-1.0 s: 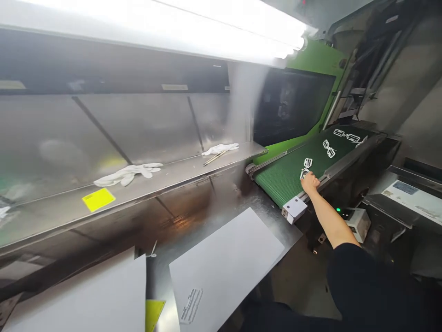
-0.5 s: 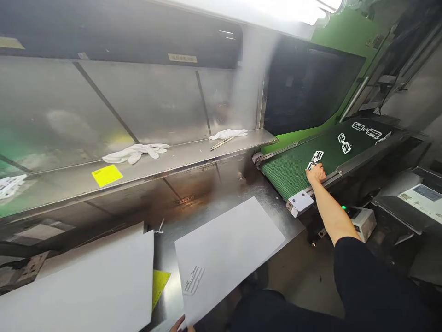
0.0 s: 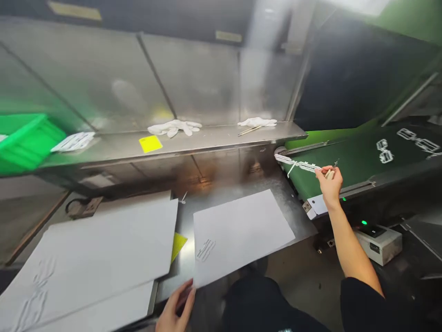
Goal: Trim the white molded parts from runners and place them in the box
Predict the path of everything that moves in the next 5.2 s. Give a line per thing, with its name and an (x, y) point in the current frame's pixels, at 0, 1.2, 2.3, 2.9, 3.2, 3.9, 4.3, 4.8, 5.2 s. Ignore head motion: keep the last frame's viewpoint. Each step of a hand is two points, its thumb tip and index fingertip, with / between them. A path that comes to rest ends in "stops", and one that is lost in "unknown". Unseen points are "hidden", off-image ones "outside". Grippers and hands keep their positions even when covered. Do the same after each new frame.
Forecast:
small side cutters with cream handles: (331, 171) (254, 218) (250, 223) (255, 218) (244, 255) (230, 270) (233, 268) (230, 264) (226, 271)
white molded plastic frame: (284, 159) (149, 310) (170, 308) (187, 310) (169, 313) (182, 297) (189, 291) (192, 287) (195, 289)
white molded frame with runner: (306, 167) (222, 246) (227, 252) (234, 248) (217, 236) (231, 233) (234, 230) (227, 234) (226, 237)
left hand: (196, 288)/(193, 283) (130, 320)/(133, 313) (169, 320)/(144, 306) (203, 311)/(190, 291) (194, 299)/(175, 283) (205, 294)/(188, 280) (209, 290)/(193, 275) (214, 278)/(200, 266) (210, 270)/(212, 269)
right hand: (316, 169)/(322, 169) (247, 240)/(243, 225) (239, 238)/(248, 236) (247, 228)/(249, 227) (243, 266)/(234, 262) (223, 282)/(216, 273) (226, 279)/(221, 270) (224, 272)/(234, 283) (223, 280)/(233, 289)

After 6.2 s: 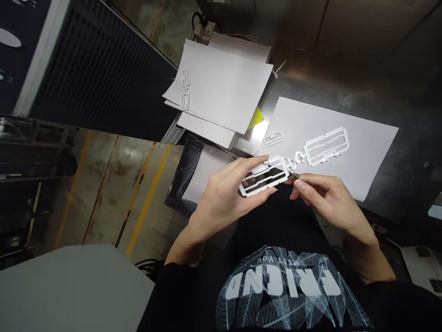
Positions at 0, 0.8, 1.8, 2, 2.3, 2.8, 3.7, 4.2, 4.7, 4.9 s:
small side cutters with cream handles: (297, 177) (318, 164) (331, 163) (326, 168) (319, 166) (323, 166) (324, 172) (326, 179) stops
white molded plastic frame: (264, 176) (272, 184) (270, 189) (269, 185) (267, 180) (274, 182) (273, 185) (274, 190) (271, 205) (272, 205)
white molded frame with runner: (323, 148) (336, 123) (345, 120) (343, 113) (333, 106) (325, 95) (319, 102) (319, 108) (296, 123) (299, 122)
left hand: (271, 188)/(270, 159) (283, 189)/(267, 168) (289, 195)/(266, 172) (286, 195)/(264, 168) (282, 193)/(265, 178) (285, 196)/(271, 161) (279, 187)/(271, 182) (281, 197)/(268, 193) (265, 182)/(255, 200) (267, 182)/(256, 200)
right hand: (291, 181)/(287, 192) (294, 171)/(289, 164) (287, 172)/(292, 163) (291, 176)/(290, 163) (284, 178)/(287, 164) (289, 170)/(292, 165) (287, 178)/(291, 173) (287, 185)/(291, 180) (288, 191)/(287, 184) (288, 191)/(286, 184)

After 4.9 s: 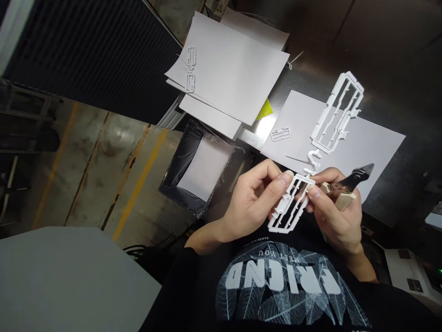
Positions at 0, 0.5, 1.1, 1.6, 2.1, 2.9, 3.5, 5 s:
small side cutters with cream handles: (350, 184) (356, 188) (335, 171) (355, 172) (363, 190) (341, 190) (309, 176) (304, 168)
white molded plastic frame: (291, 202) (300, 207) (309, 209) (302, 191) (298, 194) (283, 190) (268, 173) (278, 161)
white molded frame with runner: (336, 116) (385, 98) (347, 109) (331, 125) (386, 106) (382, 110) (318, 123) (339, 141)
left hand: (294, 178)/(276, 196) (299, 201)/(296, 207) (300, 213)/(315, 210) (293, 213)/(296, 172) (284, 212)/(291, 180) (298, 205)/(289, 161) (267, 181)/(274, 146) (285, 169)/(282, 147)
right hand: (307, 189)/(306, 182) (312, 196)/(316, 185) (308, 189)/(304, 179) (321, 175)/(319, 169) (313, 192)/(323, 178) (296, 189)/(306, 181) (295, 178)/(293, 174) (298, 171)/(291, 170)

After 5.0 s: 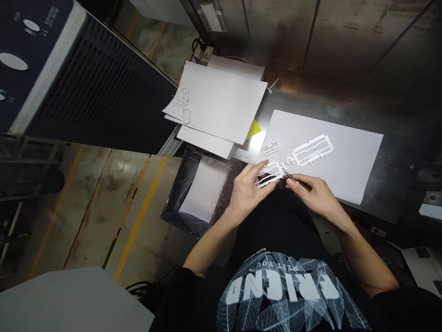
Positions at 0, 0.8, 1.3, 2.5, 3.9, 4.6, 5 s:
small side cutters with cream handles: (292, 177) (301, 169) (323, 165) (324, 177) (346, 203) (356, 209) (352, 206)
white molded plastic frame: (268, 173) (277, 166) (281, 164) (280, 186) (291, 199) (298, 215) (294, 212)
white molded frame with runner: (310, 151) (322, 146) (326, 109) stops
left hand: (275, 180)/(269, 161) (274, 177)/(269, 161) (280, 176)/(271, 157) (265, 176)/(276, 193) (269, 200)/(276, 207) (289, 241)/(272, 198) (273, 211)/(281, 194)
right hand: (286, 180)/(282, 179) (293, 170)/(298, 184) (300, 170)/(303, 154) (297, 183)/(303, 165) (304, 199)/(315, 190) (315, 213)/(320, 205) (308, 212)/(319, 203)

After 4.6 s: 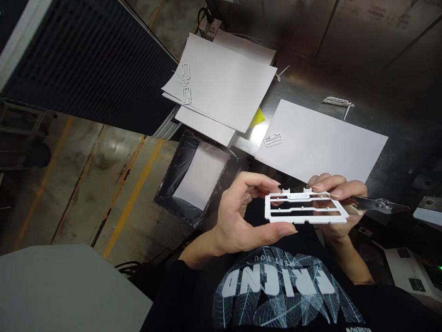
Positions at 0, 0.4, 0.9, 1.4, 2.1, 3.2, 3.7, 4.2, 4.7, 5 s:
small side cutters with cream handles: (366, 205) (361, 202) (355, 198) (325, 159) (367, 108) hidden hidden outside (370, 169) (351, 173)
white molded plastic frame: (305, 207) (301, 204) (300, 202) (270, 177) (265, 147) hidden (274, 142) stops
white molded frame with runner: (338, 103) (338, 103) (338, 103) (338, 103) (348, 101) hidden hidden hidden hidden hidden
white molded frame pair on runner: hidden hidden hidden hidden hidden hidden outside outside (327, 179) (326, 182)
left hand: (294, 232)/(278, 186) (279, 200)/(286, 184) (285, 183)/(283, 185) (267, 167)/(259, 170) (257, 147)/(255, 147) unknown
right hand: (322, 206)/(326, 199) (313, 205)/(324, 197) (309, 203)/(320, 194) (307, 154)/(310, 153) (353, 114)/(359, 113) unknown

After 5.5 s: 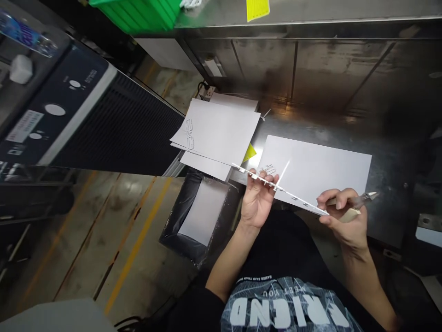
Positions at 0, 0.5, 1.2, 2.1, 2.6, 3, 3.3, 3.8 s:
small side cutters with cream handles: (355, 204) (358, 197) (356, 190) (340, 200) (300, 208) (299, 208) (297, 200) (298, 193)
white molded frame pair on runner: (279, 188) (279, 187) (282, 193) (274, 166) (289, 188) (291, 193) (294, 189) (296, 183)
left hand: (263, 177)/(257, 174) (249, 182)/(235, 163) (240, 183)/(247, 195) (257, 185)/(262, 184) (264, 195)/(272, 203) (268, 199)/(274, 208) (283, 212)/(273, 183) (285, 200)/(282, 185)
right hand: (318, 218)/(339, 210) (321, 204)/(337, 205) (331, 192)/(334, 195) (340, 192)/(324, 195) (292, 210)/(285, 208) (290, 211)/(283, 209) (294, 203)/(291, 206) (294, 194)/(294, 198)

